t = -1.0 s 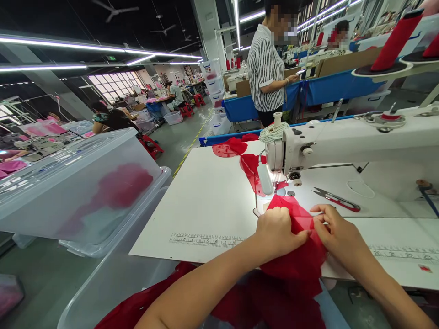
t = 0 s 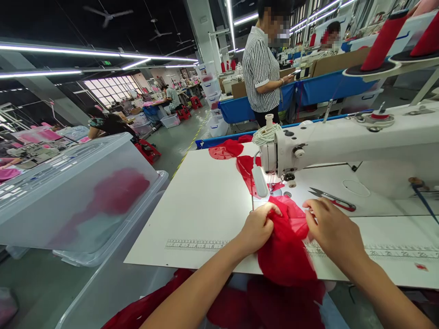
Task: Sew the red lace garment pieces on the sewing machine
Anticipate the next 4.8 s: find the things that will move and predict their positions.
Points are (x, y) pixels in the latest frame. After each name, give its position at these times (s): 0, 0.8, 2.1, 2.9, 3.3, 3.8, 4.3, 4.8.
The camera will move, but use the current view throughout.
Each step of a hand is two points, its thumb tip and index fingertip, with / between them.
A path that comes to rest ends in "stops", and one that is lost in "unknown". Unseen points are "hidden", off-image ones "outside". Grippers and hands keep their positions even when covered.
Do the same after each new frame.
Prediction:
red lace garment piece: (287, 241) (281, 242) (288, 231) (286, 228) stops
left hand: (268, 224)/(276, 220) (269, 213)/(271, 212) (274, 213)/(265, 216) (271, 210)/(274, 199) (271, 209)/(273, 198) (270, 208)/(274, 200) (271, 208)/(273, 199) (273, 212)/(265, 217)
right hand: (307, 210)/(301, 209) (284, 224)/(281, 235) (291, 214)/(277, 215) (293, 209)/(283, 215) (293, 208)/(283, 213) (290, 206)/(283, 212) (288, 204)/(278, 206) (283, 208)/(276, 204)

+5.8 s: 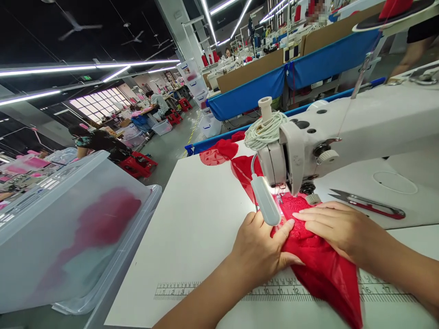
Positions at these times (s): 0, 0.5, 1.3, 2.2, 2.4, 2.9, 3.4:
red lace garment piece: (314, 251) (313, 251) (314, 249) (312, 246) (311, 244) (307, 242) (306, 243)
left hand: (310, 269)/(291, 220) (301, 256)/(287, 215) (301, 249)/(279, 236) (307, 270)/(291, 220) (305, 265)/(289, 217) (302, 259)/(285, 215) (298, 251)/(288, 219)
right hand: (320, 224)/(303, 232) (319, 218)/(301, 226) (315, 227)/(308, 239) (327, 218)/(307, 229) (327, 216)/(307, 228) (324, 221)/(291, 221) (319, 226)/(298, 231)

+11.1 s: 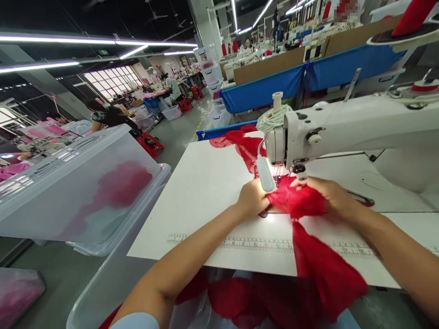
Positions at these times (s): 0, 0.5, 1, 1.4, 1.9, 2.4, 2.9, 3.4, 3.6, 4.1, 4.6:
red lace garment piece: (294, 197) (292, 209) (292, 210) (292, 210) (290, 210) (292, 210) (291, 208) (291, 208) (291, 206) (290, 203) (290, 203)
right hand: (296, 196)/(294, 192) (296, 198)/(293, 207) (299, 195)/(291, 203) (300, 198)/(290, 204) unknown

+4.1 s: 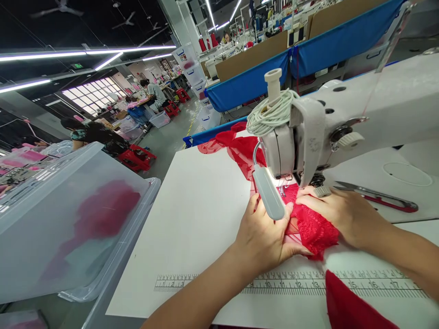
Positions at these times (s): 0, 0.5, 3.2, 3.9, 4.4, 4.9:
left hand: (320, 258)/(290, 205) (286, 226)/(292, 232) (275, 207)/(278, 215) (279, 218)/(288, 211) stops
right hand: (311, 207)/(300, 206) (315, 215)/(300, 214) (333, 207)/(307, 202) (319, 209)/(312, 223) unknown

